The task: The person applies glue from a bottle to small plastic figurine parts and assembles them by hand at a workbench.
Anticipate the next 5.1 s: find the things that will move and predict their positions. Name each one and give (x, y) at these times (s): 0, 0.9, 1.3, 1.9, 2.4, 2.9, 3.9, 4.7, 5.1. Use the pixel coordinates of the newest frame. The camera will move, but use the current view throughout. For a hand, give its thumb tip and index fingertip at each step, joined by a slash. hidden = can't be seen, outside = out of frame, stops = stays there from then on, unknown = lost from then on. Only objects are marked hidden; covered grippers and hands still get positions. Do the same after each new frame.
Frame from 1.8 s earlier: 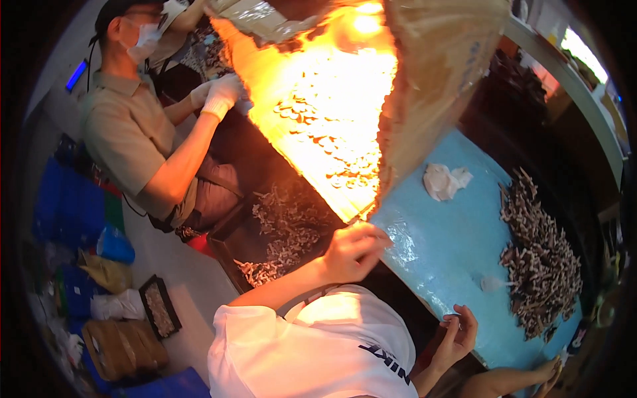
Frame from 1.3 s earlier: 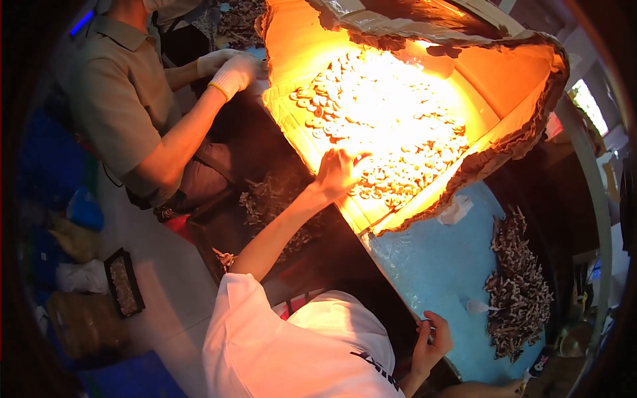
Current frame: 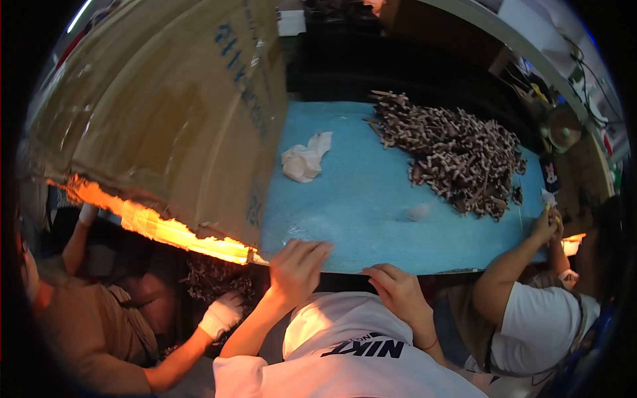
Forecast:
translucent glue bottle: (418, 212) (418, 212) (418, 212) (418, 212) (433, 226) (452, 249) (460, 285) stops
brown figurine with sword: hidden hidden (385, 138) (351, 215) (362, 232) (377, 239) (381, 251) stops
left hand: (321, 256)/(327, 247) (411, 144)/(420, 135) (388, 145)/(385, 134) (339, 200)/(347, 200) (347, 220)/(360, 218) (359, 235)/(367, 233) (383, 269)/(374, 241) stops
right hand: (373, 283)/(369, 274) (435, 255)/(435, 247) (427, 258)/(427, 250) (411, 229)/(424, 206) (428, 228)/(431, 220) (455, 247)/(445, 246) (449, 297)/(462, 274) (432, 302)/(452, 279) (437, 303)/(453, 280)

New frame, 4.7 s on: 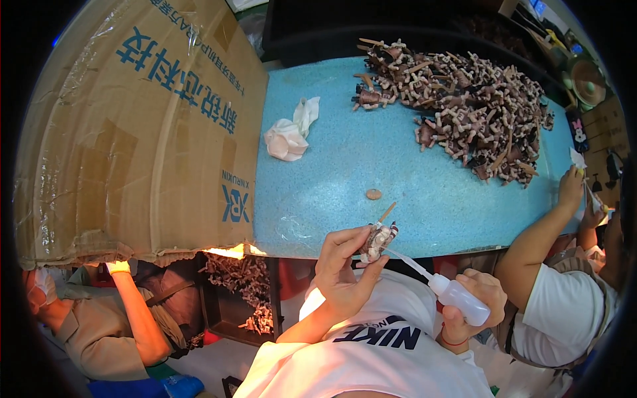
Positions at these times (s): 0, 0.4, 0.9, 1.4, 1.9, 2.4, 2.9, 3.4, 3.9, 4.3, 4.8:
translucent glue bottle: (460, 299) (464, 298) (461, 295) (461, 299) (464, 295) (468, 300) (456, 302) (462, 299) (462, 296) (459, 295) (492, 253)
right hand: (433, 310)/(461, 280) (439, 313)/(464, 280) (437, 307)/(465, 276) (432, 310)/(461, 280) (435, 305)/(464, 276) (441, 313)/(467, 280) (427, 317)/(456, 284) (438, 315)/(462, 280) (445, 306)/(467, 279) (434, 308)/(460, 279) (489, 269)/(487, 243)

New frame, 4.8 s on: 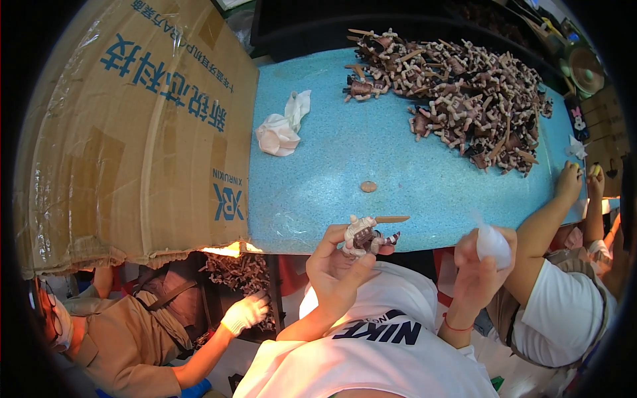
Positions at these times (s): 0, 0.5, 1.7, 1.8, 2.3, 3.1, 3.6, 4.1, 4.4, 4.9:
translucent glue bottle: (492, 246) (426, 176) stops
brown figurine with sword: (363, 238) (303, 209) (349, 230) (351, 233) (361, 240) (365, 244) (367, 237) (371, 244) (379, 250) (381, 249)
small tan oval part: (368, 186) (368, 186) (385, 248) (382, 253) (376, 256) (375, 253) (376, 249) hidden hidden hidden
left hand: (372, 259)/(361, 228) (303, 228)/(302, 206) (351, 242)/(337, 225) (349, 245)/(339, 228) (353, 251)/(348, 235) (356, 254)/(353, 239) (364, 259)/(355, 225) (369, 263)/(359, 233) (377, 270)/(372, 241) (383, 267)/(379, 236)
right hand: (489, 262)/(487, 235) (419, 187)/(428, 171) (395, 250)/(394, 222) (388, 253)/(388, 229) (383, 256)/(384, 233) (382, 257)/(388, 238) (381, 251)/(393, 236) (389, 259)/(392, 247) (396, 266)/(404, 249) (397, 262)/(396, 225)

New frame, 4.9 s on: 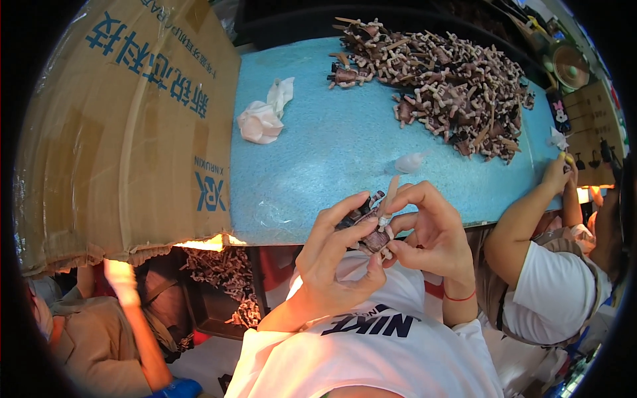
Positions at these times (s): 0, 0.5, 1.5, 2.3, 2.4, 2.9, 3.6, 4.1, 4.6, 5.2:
brown figurine with sword: (374, 233) (376, 233) (373, 225) (379, 230) (379, 229) (384, 240) (386, 248) (397, 246) (385, 252) (381, 250)
left hand: (376, 252)/(373, 220) (374, 254)/(378, 221) (336, 219)/(381, 205) (343, 226)/(384, 209) (342, 219)/(384, 206) (390, 268)/(383, 209) (392, 266)/(397, 221) (397, 269)/(404, 218) (381, 270)/(397, 226) (387, 268)/(393, 222)
right hand: (390, 246)/(389, 209) (395, 246)/(392, 206) (381, 246)/(398, 207) (378, 247)/(392, 211) (378, 246)/(395, 208) (408, 263)/(440, 194) (399, 262)/(402, 207) (406, 256)/(425, 188) (398, 266)/(421, 199) (393, 268)/(418, 192)

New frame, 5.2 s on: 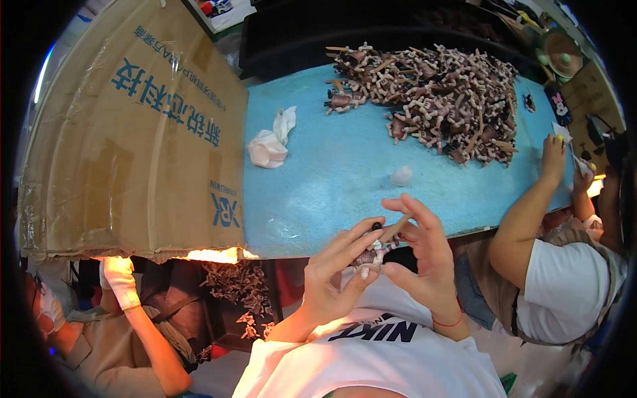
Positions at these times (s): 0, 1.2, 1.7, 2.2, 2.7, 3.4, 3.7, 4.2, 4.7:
brown figurine with sword: (370, 255) (372, 260) (379, 258) (370, 264) (375, 263) (374, 254) (368, 248) (307, 260) (242, 296)
left hand: (378, 271)/(379, 229) (329, 251)/(389, 239) (356, 271)/(381, 237) (381, 281)/(377, 236) (382, 277)/(380, 237) (333, 245)/(391, 229) (329, 230)/(388, 227) (269, 252)/(320, 241) (228, 295)/(236, 291)
right hand: (384, 272)/(400, 200) (395, 274)/(411, 227) (401, 274)/(418, 219) (392, 282)/(409, 204) (390, 280)/(396, 212) (405, 273)/(435, 204) (409, 270)/(433, 205) (403, 263)/(420, 205) (378, 263)/(385, 213)

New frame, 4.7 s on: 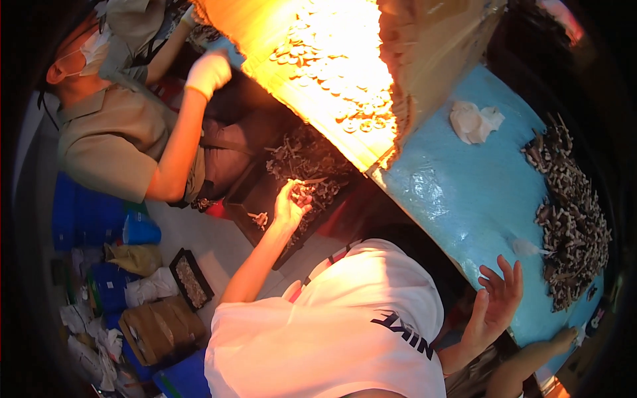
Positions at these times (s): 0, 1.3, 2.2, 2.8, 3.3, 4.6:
left hand: (290, 182)/(299, 185) (509, 195)/(519, 190) (359, 91)/(361, 90) (389, 84)/(387, 81) (341, 120)/(339, 120) (519, 148)/(531, 134)
right hand: (483, 291)/(517, 263) (466, 298)/(481, 284) (448, 272)/(449, 257) (444, 273)/(445, 256) (443, 278)/(450, 261) (509, 257)/(532, 246)

